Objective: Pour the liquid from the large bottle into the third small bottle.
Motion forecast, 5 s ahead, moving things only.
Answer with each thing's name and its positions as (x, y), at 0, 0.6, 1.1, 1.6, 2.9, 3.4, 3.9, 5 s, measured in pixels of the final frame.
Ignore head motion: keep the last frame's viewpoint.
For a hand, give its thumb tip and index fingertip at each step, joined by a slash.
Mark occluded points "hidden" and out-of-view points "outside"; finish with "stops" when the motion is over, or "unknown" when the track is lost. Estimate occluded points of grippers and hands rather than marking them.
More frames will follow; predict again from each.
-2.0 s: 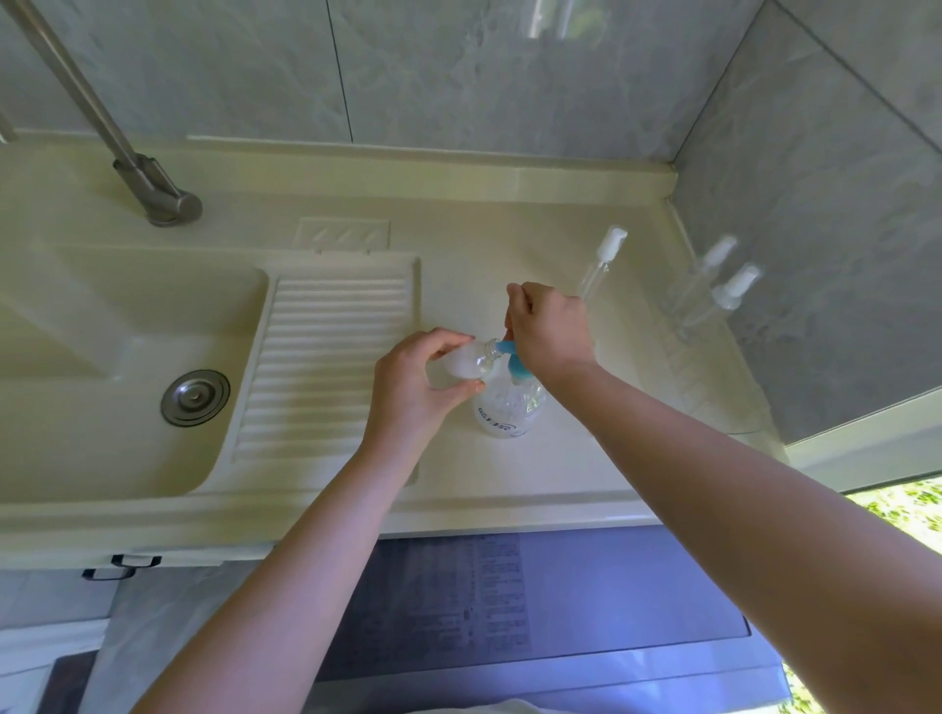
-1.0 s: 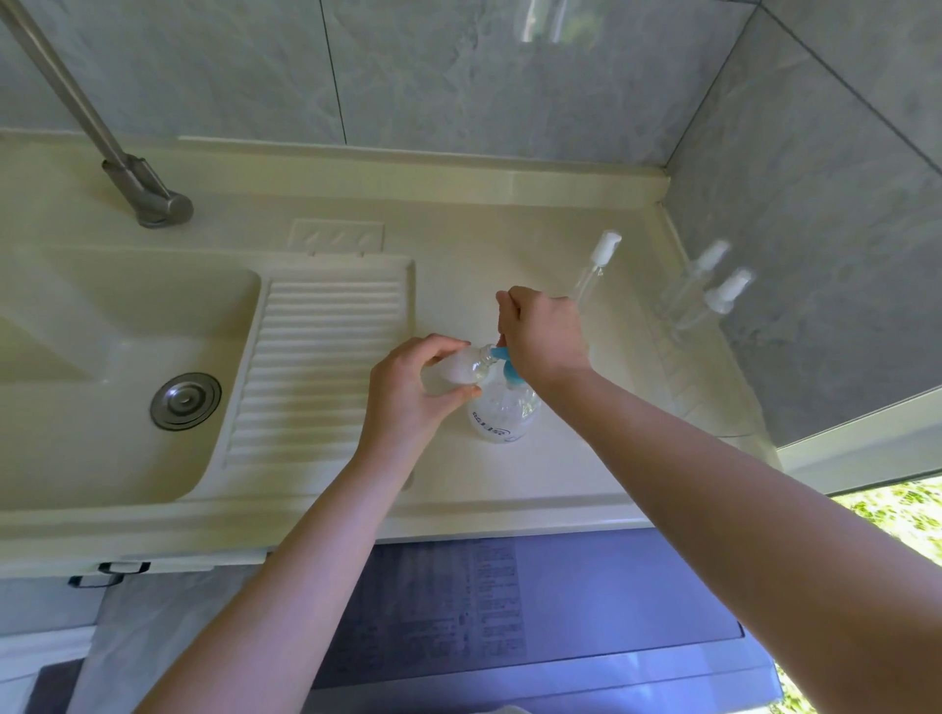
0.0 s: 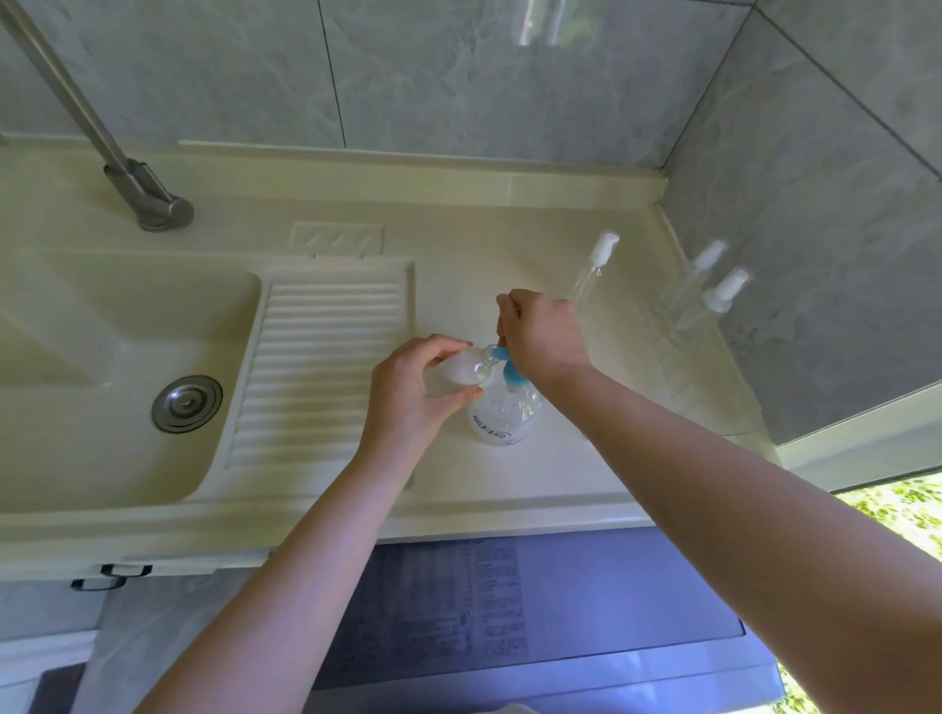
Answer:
right hand: (507, 298)/(506, 332) (506, 296)/(504, 332) (508, 297)/(505, 333) (510, 298)/(505, 334) (513, 298)/(505, 332) (512, 300)/(502, 334) (507, 296)/(501, 333) (544, 276)/(522, 306)

